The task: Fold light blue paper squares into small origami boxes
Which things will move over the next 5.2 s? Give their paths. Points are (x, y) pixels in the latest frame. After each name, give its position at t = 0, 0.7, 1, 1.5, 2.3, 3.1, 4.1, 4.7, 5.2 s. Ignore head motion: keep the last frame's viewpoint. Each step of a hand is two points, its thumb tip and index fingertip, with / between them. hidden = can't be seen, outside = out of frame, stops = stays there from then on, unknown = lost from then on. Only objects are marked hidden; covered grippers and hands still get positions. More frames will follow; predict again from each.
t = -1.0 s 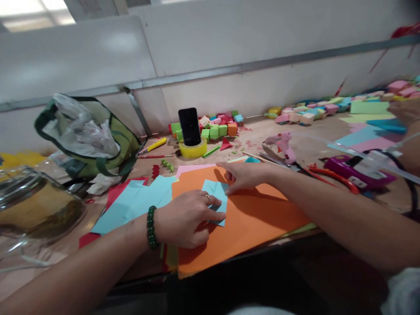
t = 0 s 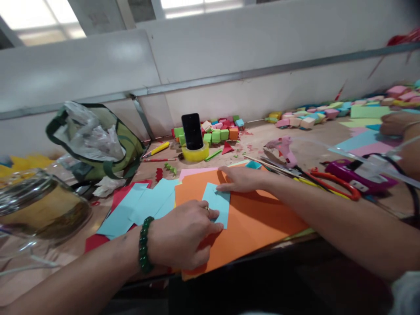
folded light blue paper: (217, 205) (216, 205) (215, 205) (207, 185) (203, 192) (206, 199) (207, 179) (205, 177) (204, 196)
left hand: (209, 245)/(213, 243) (217, 243)/(218, 238) (213, 213)/(199, 198) (204, 189)/(198, 190) (188, 179)/(203, 189) (205, 197)/(208, 208) (203, 186)/(202, 179) (194, 174)/(198, 184) (206, 187)/(203, 194)
right hand: (219, 189)/(219, 172) (216, 196)/(219, 187) (217, 199)/(213, 181) (215, 181)/(216, 179) (224, 183)/(211, 186) (218, 176)/(216, 185) (216, 168)/(221, 172) (215, 171)/(219, 171) (213, 185)/(214, 185)

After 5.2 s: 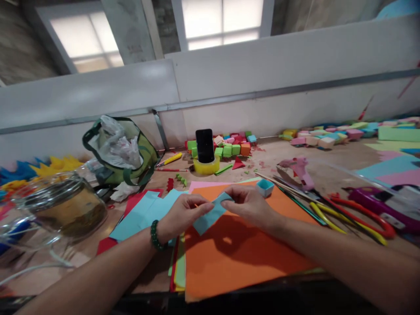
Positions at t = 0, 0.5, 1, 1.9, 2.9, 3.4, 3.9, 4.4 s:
folded light blue paper: (213, 213) (210, 219) (221, 220) (219, 220) (215, 212) (208, 203) (202, 217) (209, 222)
left hand: (215, 204)/(211, 211) (220, 210)/(210, 226) (211, 224)/(213, 211) (205, 237)/(202, 242) (215, 211)/(216, 222) (209, 205)/(210, 214) (211, 215)/(211, 222) (214, 222)/(212, 209)
right hand: (221, 202)/(222, 203) (219, 198)/(222, 202) (226, 205)/(231, 205) (224, 213)/(225, 204) (220, 210)/(229, 208) (214, 197)/(213, 192) (211, 203)/(206, 188) (219, 210)/(214, 193)

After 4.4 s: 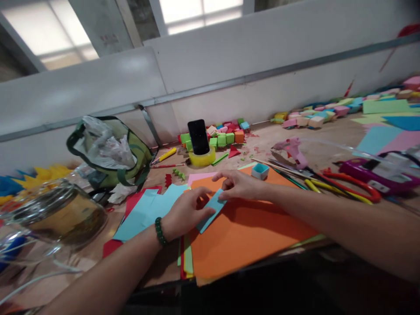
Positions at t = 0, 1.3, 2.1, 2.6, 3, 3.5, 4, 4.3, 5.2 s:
folded light blue paper: (211, 210) (221, 204) (212, 212) (214, 201) (207, 196) (206, 191) (205, 193) (206, 192) (201, 183)
left hand: (216, 209)/(214, 198) (221, 218)/(229, 217) (195, 242)/(210, 230) (198, 198)/(198, 184) (206, 171)/(209, 173) (199, 171)/(209, 168) (196, 170)/(208, 168) (191, 168)/(204, 169) (203, 177)/(204, 176)
right hand: (220, 198)/(213, 182) (223, 195)/(220, 184) (219, 202)/(219, 194) (214, 200)/(222, 196) (201, 196)/(209, 196) (202, 194)/(211, 197) (201, 196)/(210, 199) (202, 195)/(207, 198) (205, 184)/(202, 183)

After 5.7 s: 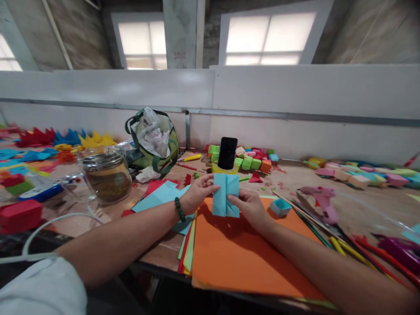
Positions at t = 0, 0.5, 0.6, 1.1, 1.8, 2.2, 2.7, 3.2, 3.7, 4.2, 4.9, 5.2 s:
folded light blue paper: (226, 195) (225, 195) (226, 194) (224, 192) (228, 188) (226, 191) (236, 190) (228, 180) (230, 190) (229, 185) stops
left hand: (224, 187)/(222, 176) (228, 193)/(226, 189) (226, 193)/(223, 189) (218, 191)/(216, 190) (225, 189)/(221, 191) (225, 192)/(224, 191) (214, 198)/(228, 177) (221, 194)/(224, 192) (223, 202)/(224, 199) (223, 196)/(221, 193) (225, 194)/(223, 195) (226, 191)/(218, 195)
right hand: (227, 196)/(225, 198) (227, 197)/(228, 202) (226, 195)/(226, 198) (230, 191)/(228, 193) (232, 192)/(231, 189) (233, 189)/(231, 188) (238, 188)/(240, 174) (245, 192)/(241, 168) (242, 197)/(232, 192) (235, 199)/(231, 187) (237, 193)/(236, 198) (237, 190)/(237, 194)

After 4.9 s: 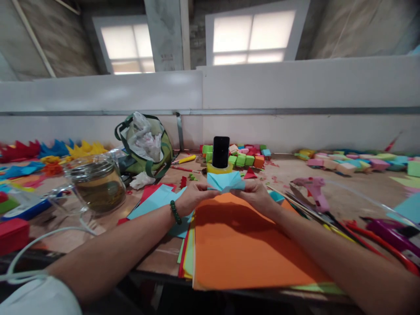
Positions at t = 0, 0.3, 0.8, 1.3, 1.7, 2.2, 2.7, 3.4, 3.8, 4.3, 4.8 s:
folded light blue paper: (225, 182) (224, 185) (224, 184) (221, 186) (219, 186) (219, 185) (219, 187) (220, 187) stops
left hand: (220, 193)/(218, 194) (220, 190)/(214, 194) (220, 191)/(217, 188) (219, 186)/(215, 191) (218, 187)/(214, 188) (217, 188)/(213, 186) (218, 189)/(214, 187) (218, 188)/(213, 189) (217, 190)/(215, 188) (211, 187)/(212, 192) (211, 190)/(213, 190)
right hand: (231, 191)/(231, 196) (231, 188)/(232, 192) (230, 185)/(235, 189) (227, 188)/(232, 174) (227, 188)/(229, 190) (227, 192)/(225, 187) (226, 192)/(226, 187) (228, 193)/(229, 191) stops

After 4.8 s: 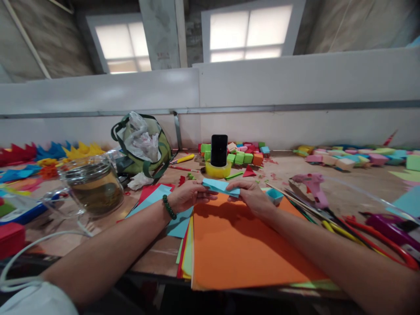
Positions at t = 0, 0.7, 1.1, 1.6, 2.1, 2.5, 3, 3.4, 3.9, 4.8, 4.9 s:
folded light blue paper: (220, 187) (218, 189) (221, 190) (228, 194) (232, 199) (232, 199) (230, 200) (228, 205) (228, 204) (223, 201) (223, 200)
left hand: (210, 189)/(211, 189) (216, 187)/(211, 187) (218, 187)/(214, 180) (216, 189)/(216, 189) (223, 196)/(223, 197) (224, 194)/(220, 200) (223, 198)/(217, 198) (226, 204)/(221, 209) (224, 205)/(220, 207) (222, 204)/(216, 205) (221, 204)/(215, 205)
right hand: (235, 194)/(228, 190) (237, 198)/(226, 198) (234, 193)/(225, 188) (226, 199)/(224, 198) (224, 202)/(223, 205) (222, 204)/(223, 207) (221, 207)/(224, 209) (221, 214)/(222, 215) (225, 214)/(224, 214) (225, 201)/(230, 211) (225, 204)/(230, 210)

